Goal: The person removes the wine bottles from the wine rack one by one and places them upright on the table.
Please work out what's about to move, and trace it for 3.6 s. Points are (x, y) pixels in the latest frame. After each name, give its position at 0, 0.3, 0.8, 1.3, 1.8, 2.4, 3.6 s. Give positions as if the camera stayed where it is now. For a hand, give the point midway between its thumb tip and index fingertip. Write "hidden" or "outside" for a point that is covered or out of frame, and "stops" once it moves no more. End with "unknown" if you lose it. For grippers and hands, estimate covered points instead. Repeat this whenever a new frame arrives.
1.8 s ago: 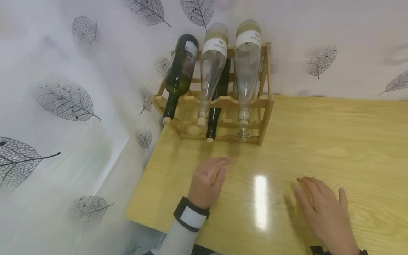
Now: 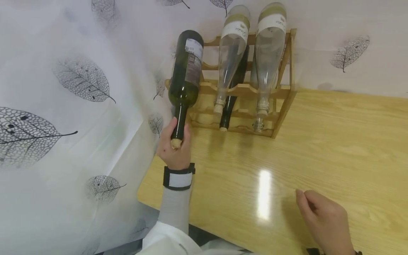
dark green wine bottle with maroon label: (186, 79) (186, 94) (184, 94) (175, 156) (254, 206) (316, 178) (367, 100)
left hand: (182, 122) (187, 138) (185, 136) (135, 199) (240, 208) (238, 171) (217, 120)
right hand: (305, 205) (307, 207) (313, 209) (309, 209) (260, 201) (302, 178) (363, 158)

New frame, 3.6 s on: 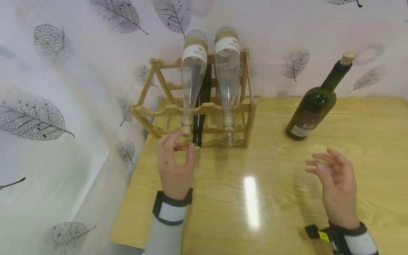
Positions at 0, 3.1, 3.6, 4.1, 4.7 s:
clear wine bottle with white and gold label: (193, 76) hidden (252, 242) (271, 227) (342, 170)
right hand: (323, 156) (271, 204) (252, 229) (267, 209) (315, 170)

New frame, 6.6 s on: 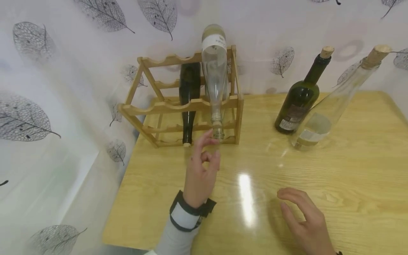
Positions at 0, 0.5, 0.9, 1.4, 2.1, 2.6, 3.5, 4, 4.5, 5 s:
clear wine bottle with white and gold label: (215, 68) (215, 70) (216, 79) (215, 95) (198, 139) (202, 185) (262, 225) (268, 198) (319, 162) (344, 137)
left hand: (218, 143) (229, 119) (227, 132) (228, 165) (170, 223) outside (236, 229) (236, 186) (231, 186) (233, 190)
right hand: (282, 197) (279, 200) (275, 200) (273, 202) (268, 202) (279, 197) (255, 224) (261, 199) (299, 166) (331, 137)

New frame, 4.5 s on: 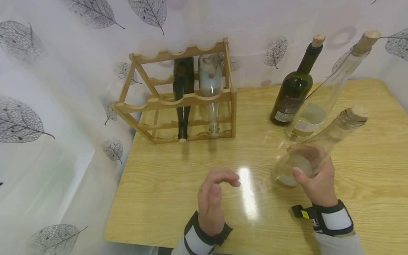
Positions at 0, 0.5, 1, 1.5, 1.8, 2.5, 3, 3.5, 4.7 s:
clear wine bottle with white and gold label: (311, 153) (336, 127) (338, 114) (337, 101) stops
dark tapered wine bottle: (184, 89) (184, 89) (184, 89) (184, 89) (184, 89) (183, 91) (181, 93) (179, 107) (181, 138)
left hand: (225, 181) (227, 184) (225, 181) (210, 165) (184, 142) (189, 123) (193, 135) (196, 148) (202, 180)
right hand: (293, 157) (325, 128) (330, 111) (337, 113) (307, 159) (271, 179) (268, 184) (267, 187) (263, 188)

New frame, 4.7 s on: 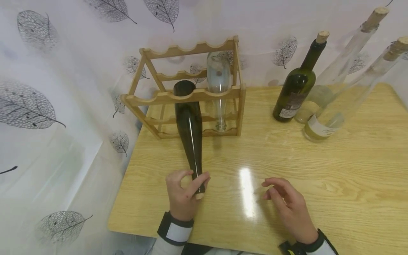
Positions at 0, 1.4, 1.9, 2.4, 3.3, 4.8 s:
dark tapered wine bottle: (191, 130) (202, 168) (227, 183) (251, 176) (306, 112) (308, 97)
left hand: (208, 175) (198, 209) (215, 197) (255, 191) (243, 183) (218, 117)
right hand: (268, 187) (274, 189) (243, 180) (250, 169) (293, 120) (280, 186)

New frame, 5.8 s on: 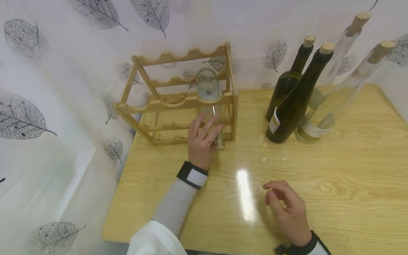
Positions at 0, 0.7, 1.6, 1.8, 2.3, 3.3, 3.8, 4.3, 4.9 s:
clear wine bottle with bluish label: (211, 101) (211, 100) (210, 105) (215, 111) (224, 129) (247, 179) (255, 183) (311, 178) (346, 134)
left hand: (214, 130) (220, 134) (225, 146) (228, 153) (231, 165) (262, 226) (303, 218) (292, 178) (242, 171)
right hand: (268, 190) (269, 190) (273, 191) (274, 191) (273, 190) (260, 193) (265, 179) unknown

